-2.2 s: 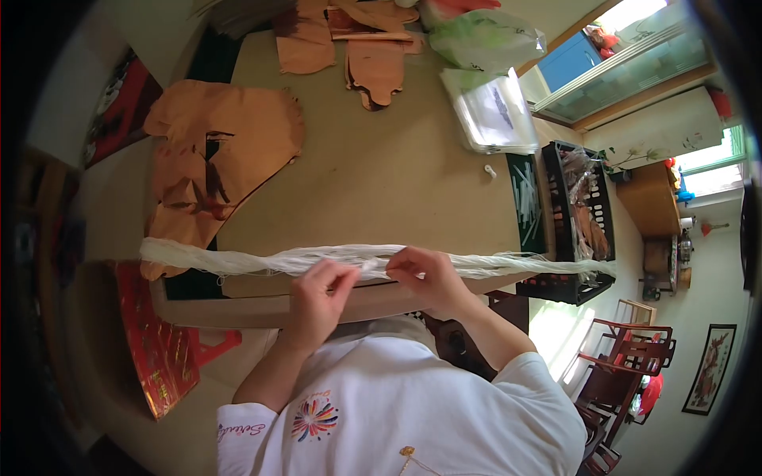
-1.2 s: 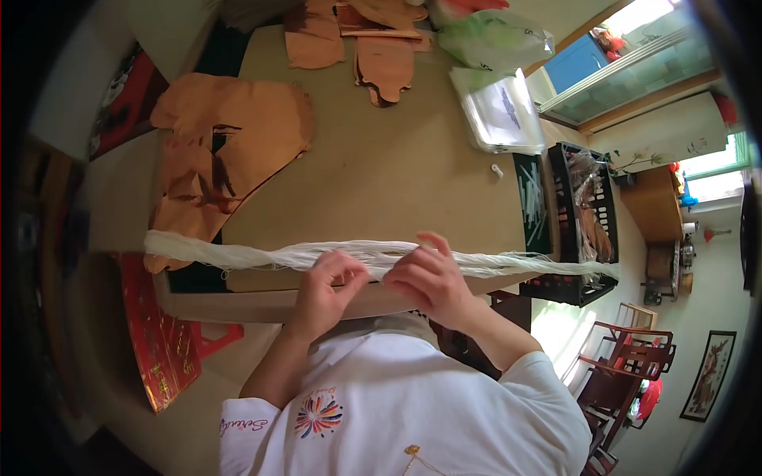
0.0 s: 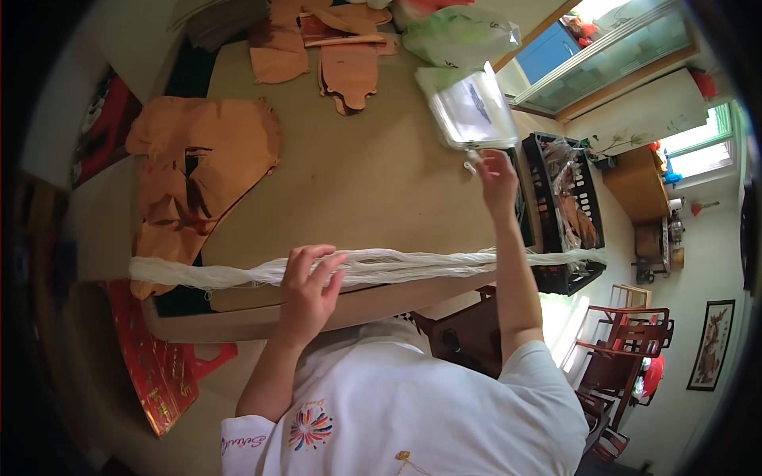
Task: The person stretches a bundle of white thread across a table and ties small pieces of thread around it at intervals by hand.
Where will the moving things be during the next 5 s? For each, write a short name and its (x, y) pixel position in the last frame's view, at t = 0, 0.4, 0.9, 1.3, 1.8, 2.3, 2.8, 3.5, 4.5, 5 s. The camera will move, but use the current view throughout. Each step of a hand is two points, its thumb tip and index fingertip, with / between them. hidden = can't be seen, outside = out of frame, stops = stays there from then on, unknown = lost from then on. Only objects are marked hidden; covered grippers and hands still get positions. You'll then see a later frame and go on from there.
left hand: (339, 268)/(343, 258) (338, 268)/(339, 266) (351, 276)/(350, 277) (349, 281)/(348, 279) (350, 279)/(351, 274) (234, 285)/(231, 284) (241, 288)/(237, 283) (266, 287)/(262, 283) (270, 272)/(267, 271) (267, 265)/(265, 261)
right hand: (478, 160)/(483, 152) (487, 174)/(489, 161) (387, 275)/(389, 270) (388, 268)/(390, 263) (391, 262)/(392, 258) (375, 271)/(374, 264) (366, 260)/(366, 256) (366, 260)/(366, 257) unknown

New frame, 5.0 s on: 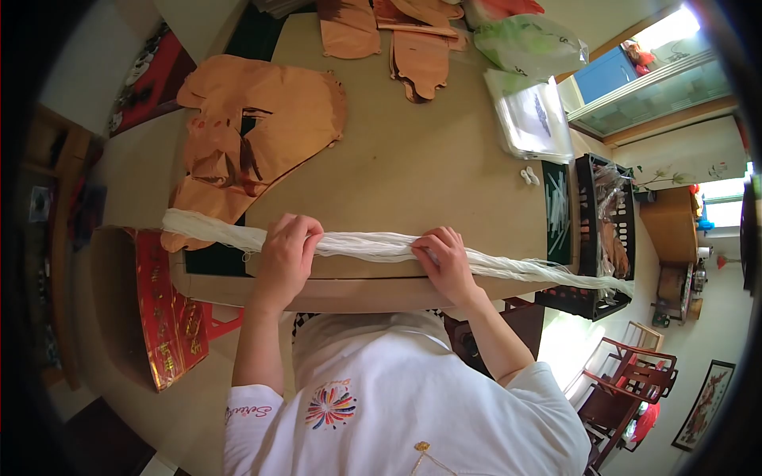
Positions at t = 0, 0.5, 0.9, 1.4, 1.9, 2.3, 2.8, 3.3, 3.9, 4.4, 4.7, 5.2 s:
small white thread coil: hidden (446, 278) (419, 220) (316, 228) (424, 257) (407, 267) (384, 247) (179, 240) (379, 250) (401, 284) (388, 264) (386, 263)
left hand: (318, 238)/(318, 232) (501, 294)/(507, 289) (383, 244)/(395, 188) (168, 247)/(172, 237) (336, 241)/(335, 261) (389, 284)/(396, 282) (376, 255)/(388, 259) (170, 266)/(175, 255) (368, 260)/(377, 253) (387, 289)/(394, 287) (384, 278)/(389, 274) (386, 278)/(392, 273)
right hand: (417, 251)/(418, 245) (420, 262)/(417, 234) (457, 245)/(451, 245) (445, 265)/(441, 256) (413, 244)/(401, 234) (408, 259)/(404, 249) (388, 286)/(386, 275) (444, 243)/(443, 241) (382, 283)/(378, 275) (395, 285)/(395, 276) (397, 286)/(398, 275) (394, 288)/(391, 279)

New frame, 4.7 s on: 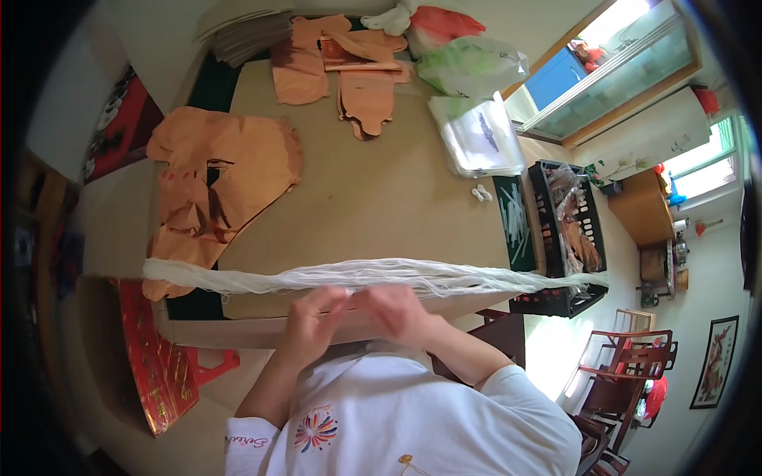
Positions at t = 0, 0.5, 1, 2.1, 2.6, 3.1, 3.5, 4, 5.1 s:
small white thread coil: (348, 294) (346, 294) (370, 306) (341, 271) (358, 279) (352, 282) (337, 270) (351, 291) (366, 302)
left hand: (346, 307)/(350, 303) (346, 306)/(351, 301) (361, 316)/(364, 308) (345, 298)/(350, 276) (353, 288)/(360, 276) (349, 287)/(362, 285) (338, 281)/(348, 274) (359, 308)/(363, 295) (359, 302)/(362, 295)
right hand: (360, 313)/(358, 303) (358, 315)/(353, 307) (369, 307)/(362, 296) (365, 315)/(359, 309) (371, 291)/(369, 289) (373, 288)/(369, 281) (369, 307)/(368, 302) (377, 308)/(374, 302) (375, 315)/(372, 308)

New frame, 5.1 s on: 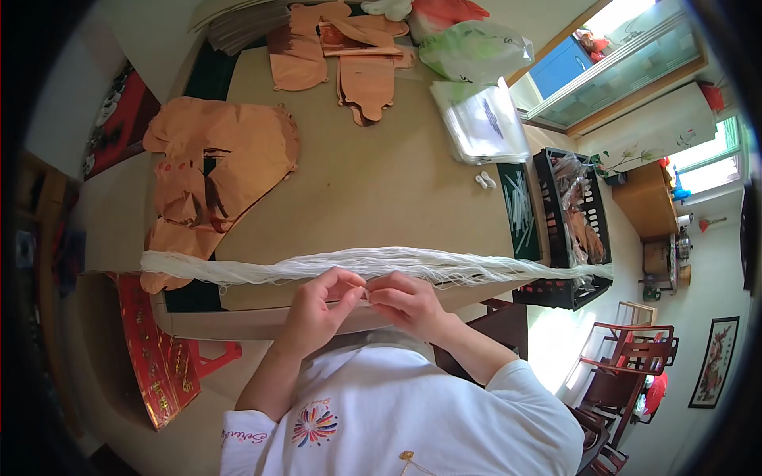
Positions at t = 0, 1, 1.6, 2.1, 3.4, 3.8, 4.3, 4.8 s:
small white thread coil: (364, 293) (375, 286) (350, 284) (383, 300) (368, 278) (494, 168) (491, 174) (491, 174)
left hand: (357, 293)/(360, 285) (361, 294)/(364, 292) (351, 275)/(348, 273) (369, 299)/(365, 296) (359, 283)/(360, 278) (358, 279)/(360, 271) (403, 289)/(402, 288) (388, 282)/(390, 275)
right hand: (374, 306)/(371, 299) (373, 293)/(373, 287) (361, 312)/(360, 305) (368, 282)/(369, 278) (371, 280)/(372, 276) (496, 175)/(497, 170) (498, 188)/(499, 181) (415, 286)/(412, 281)

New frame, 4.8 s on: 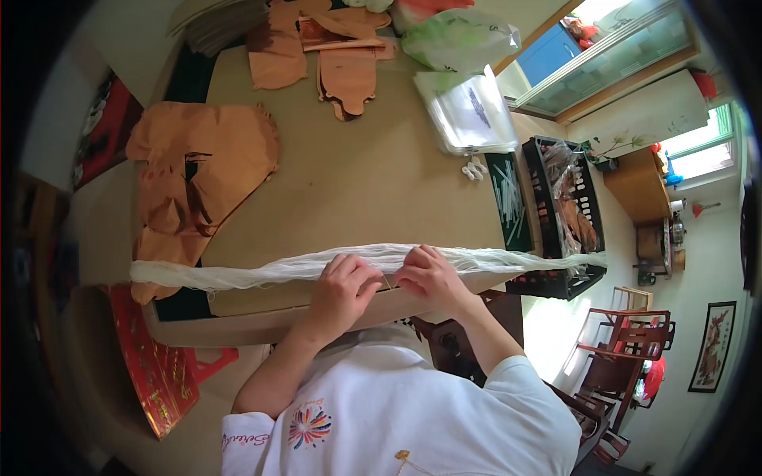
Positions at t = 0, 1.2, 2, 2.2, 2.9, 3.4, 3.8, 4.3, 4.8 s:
small white thread coil: hidden (297, 298) (348, 289) (312, 277) (324, 269) (348, 290) (332, 294) (347, 288) (316, 269)
left hand: (375, 282)/(377, 274) (262, 326)/(270, 333) (340, 291)/(340, 309) (321, 282)/(334, 297) (322, 273)/(344, 280) (335, 293)/(346, 293) (328, 300)/(341, 302) (337, 297)/(347, 295) (321, 284)/(330, 284)
right hand: (403, 284)/(399, 279) (391, 246)/(381, 240) (364, 298)/(357, 288) (357, 307)/(349, 296) (351, 306)/(345, 297) (355, 288)/(349, 276) (350, 290)/(342, 281) (353, 286)/(351, 274) (352, 310)/(342, 303)

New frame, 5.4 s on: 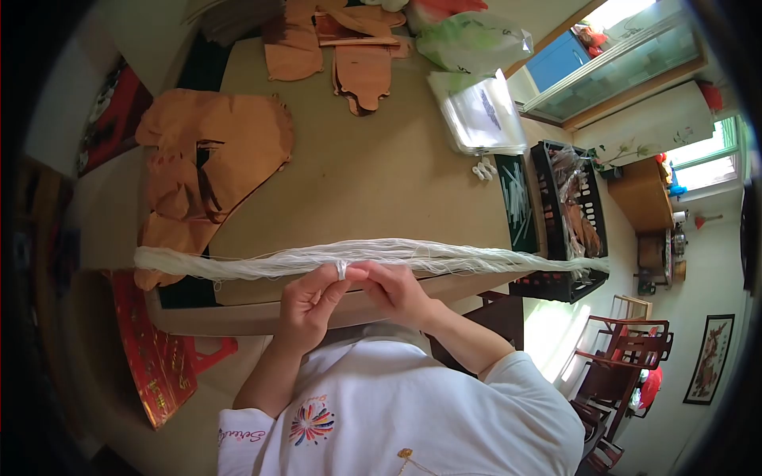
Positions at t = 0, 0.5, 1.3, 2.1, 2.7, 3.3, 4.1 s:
small white thread coil: (342, 270) (354, 277) (351, 286) (339, 263) (359, 273) (366, 264) (392, 285)
left hand: (352, 286)/(358, 278) (348, 282)/(352, 275) (347, 273)/(358, 267) (347, 271)/(344, 271) (359, 279)/(360, 267) (355, 273)/(352, 266) (373, 293)/(375, 284)
right hand: (361, 281)/(356, 275) (366, 284)/(358, 273) (377, 289)/(376, 284) (365, 297)/(363, 292) (370, 280)/(369, 273) (378, 267)/(368, 250) (365, 270)/(360, 263)

